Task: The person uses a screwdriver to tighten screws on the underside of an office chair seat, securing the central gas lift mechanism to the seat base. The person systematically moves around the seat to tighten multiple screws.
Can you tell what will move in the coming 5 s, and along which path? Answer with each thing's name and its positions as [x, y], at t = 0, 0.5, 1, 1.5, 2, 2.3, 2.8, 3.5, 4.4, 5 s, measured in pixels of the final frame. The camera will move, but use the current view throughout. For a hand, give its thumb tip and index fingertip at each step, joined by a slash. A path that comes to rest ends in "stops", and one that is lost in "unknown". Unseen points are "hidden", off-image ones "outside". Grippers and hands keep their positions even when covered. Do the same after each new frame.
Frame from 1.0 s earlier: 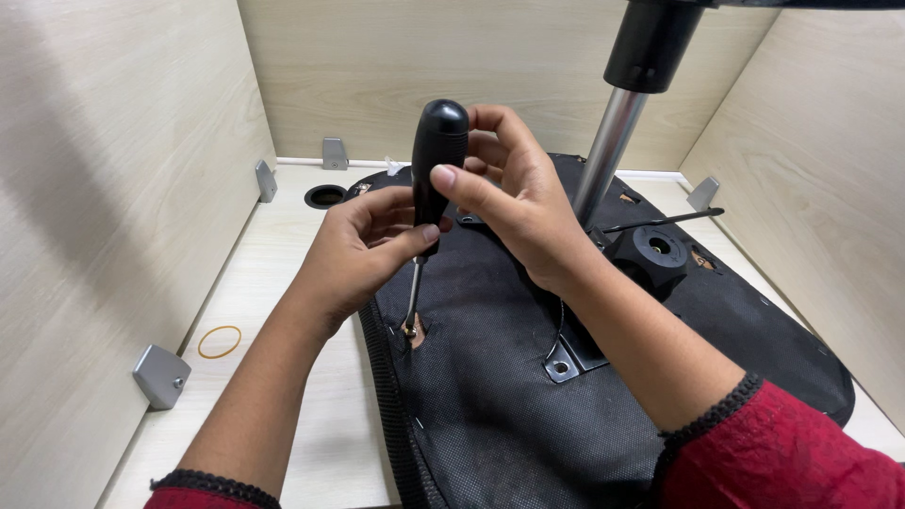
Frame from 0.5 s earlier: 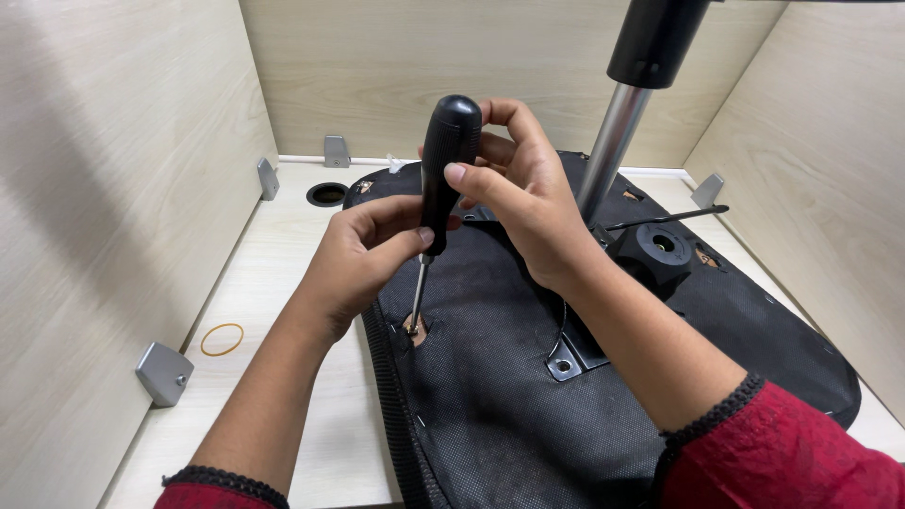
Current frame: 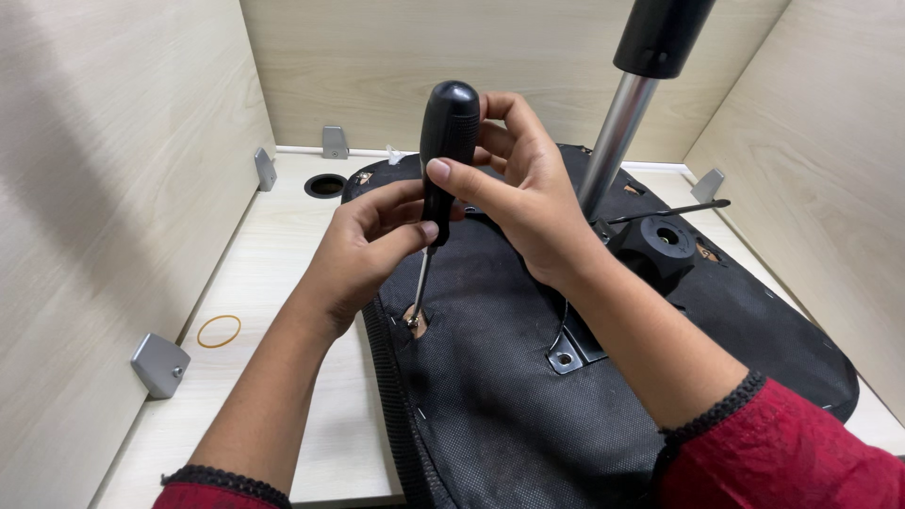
left hand: [437, 226]/[448, 189] [443, 232]/[444, 201] [446, 240]/[440, 213] [451, 238]/[440, 210] [432, 228]/[436, 202] [456, 238]/[445, 210] [438, 225]/[445, 203] [434, 208]/[449, 194] [450, 228]/[451, 198] [445, 230]/[449, 201]
right hand: [438, 175]/[454, 117] [436, 179]/[453, 118] [430, 185]/[437, 130] [421, 201]/[434, 132] [427, 206]/[433, 123] [428, 203]/[446, 120] [435, 184]/[446, 107] [442, 165]/[449, 107] [413, 180]/[436, 104] [433, 176]/[452, 106]

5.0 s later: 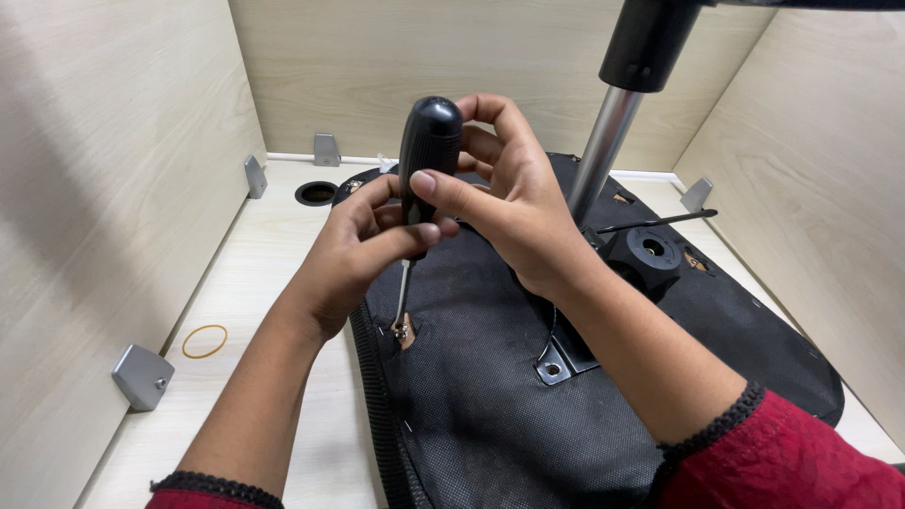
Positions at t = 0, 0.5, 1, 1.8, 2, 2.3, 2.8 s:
black-handled screwdriver: [420, 198] [428, 199] [439, 198] [431, 197] [432, 196] [427, 190] [419, 190]
left hand: [435, 238]/[440, 209] [447, 243]/[436, 216] [436, 238]/[436, 218] [442, 242]/[437, 213] [419, 224]/[437, 200] [424, 216]/[429, 190] [421, 222]/[429, 201]
right hand: [423, 185]/[442, 116] [409, 190]/[429, 120] [422, 196]/[434, 133] [409, 205]/[430, 142] [416, 198]/[440, 143] [428, 192]/[434, 137] [428, 189]/[431, 147]

